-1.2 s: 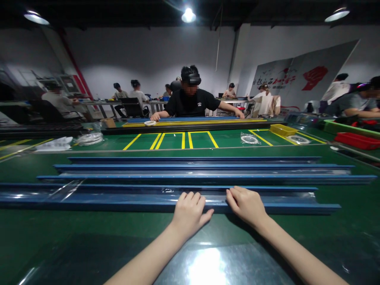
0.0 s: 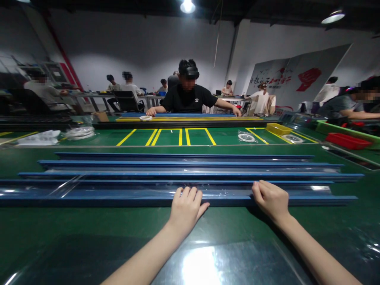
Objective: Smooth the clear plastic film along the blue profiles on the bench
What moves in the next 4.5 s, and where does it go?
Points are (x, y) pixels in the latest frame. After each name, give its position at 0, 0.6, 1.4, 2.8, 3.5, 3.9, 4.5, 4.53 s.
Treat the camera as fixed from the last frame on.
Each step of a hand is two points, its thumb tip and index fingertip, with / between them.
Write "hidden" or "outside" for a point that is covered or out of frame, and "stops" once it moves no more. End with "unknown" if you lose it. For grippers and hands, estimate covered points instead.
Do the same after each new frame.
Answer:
right hand: (254, 185)/(258, 197) (242, 185)/(246, 196) stops

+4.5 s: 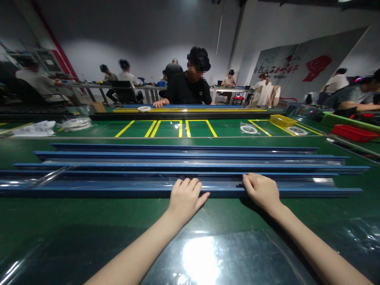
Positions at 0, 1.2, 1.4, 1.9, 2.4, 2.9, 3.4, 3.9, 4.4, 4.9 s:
left hand: (207, 193)/(201, 188) (207, 192)/(198, 191) (208, 192)/(199, 189) (206, 193)/(198, 189) (198, 195)/(197, 189) (182, 196)/(172, 188) (181, 195)/(172, 186) (181, 196)/(171, 187) (182, 197)/(174, 184) (181, 195)/(172, 190)
right hand: (243, 176)/(248, 188) (243, 176)/(248, 188) (242, 176)/(248, 188) (241, 175)/(245, 187) (210, 171)/(213, 180) (208, 174)/(212, 183) (199, 191)/(208, 192) (203, 191)/(205, 192) (215, 190)/(216, 189) (214, 192)/(218, 191)

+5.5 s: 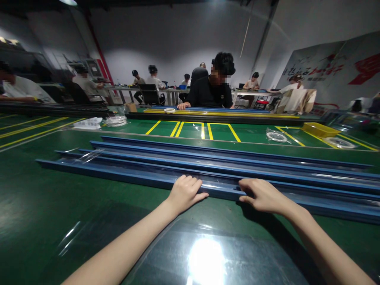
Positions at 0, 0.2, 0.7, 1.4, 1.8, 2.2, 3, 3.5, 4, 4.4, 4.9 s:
long blue channel profile with clear film: (214, 188) (214, 188) (214, 187) (214, 187) (214, 187) (214, 187) (215, 187) (221, 187) stops
left hand: (209, 195)/(197, 189) (208, 194)/(197, 189) (208, 192)/(200, 186) (209, 192)/(197, 187) (207, 190)/(197, 189) (205, 189)/(197, 189) (202, 189)/(203, 183) (206, 191)/(201, 181) (206, 191)/(200, 181) (205, 192)/(198, 185) (206, 191)/(196, 187)
right hand: (240, 197)/(247, 196) (240, 197)/(247, 196) (240, 197)/(247, 196) (240, 197)/(247, 196) (236, 197)/(239, 195) (231, 195)/(236, 194) (232, 192)/(237, 195) (256, 198)/(259, 198) (233, 192)/(236, 192) (232, 194)/(235, 197) (230, 196)/(223, 183)

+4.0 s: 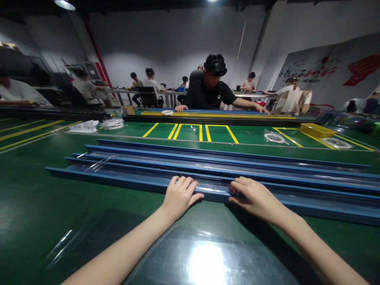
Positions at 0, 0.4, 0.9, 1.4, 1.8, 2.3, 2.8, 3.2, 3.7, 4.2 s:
left hand: (203, 195)/(197, 185) (202, 196)/(195, 189) (203, 195)/(194, 191) stops
right hand: (231, 196)/(234, 196) (230, 197)/(233, 200) (228, 199)/(221, 186) (228, 200)/(220, 185) (229, 201)/(221, 187) (230, 197)/(234, 198) (231, 197)/(234, 198) (231, 198)/(232, 196) stops

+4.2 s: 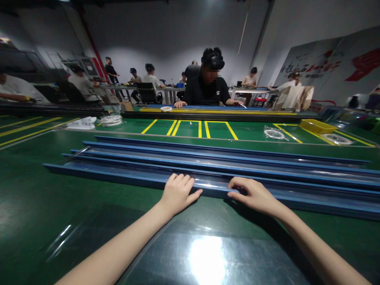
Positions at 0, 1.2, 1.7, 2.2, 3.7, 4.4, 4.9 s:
long blue channel profile with clear film: (218, 188) (218, 187) (233, 187) stops
left hand: (201, 190)/(191, 188) (199, 190)/(195, 181) (199, 188)/(194, 178) (200, 188)/(193, 181) (201, 188)/(190, 187) stops
right hand: (229, 194)/(230, 193) (227, 190)/(228, 192) (261, 191)/(258, 192) (233, 189)/(234, 189) (229, 193)/(224, 185) (229, 193)/(223, 180) (229, 193)/(223, 179)

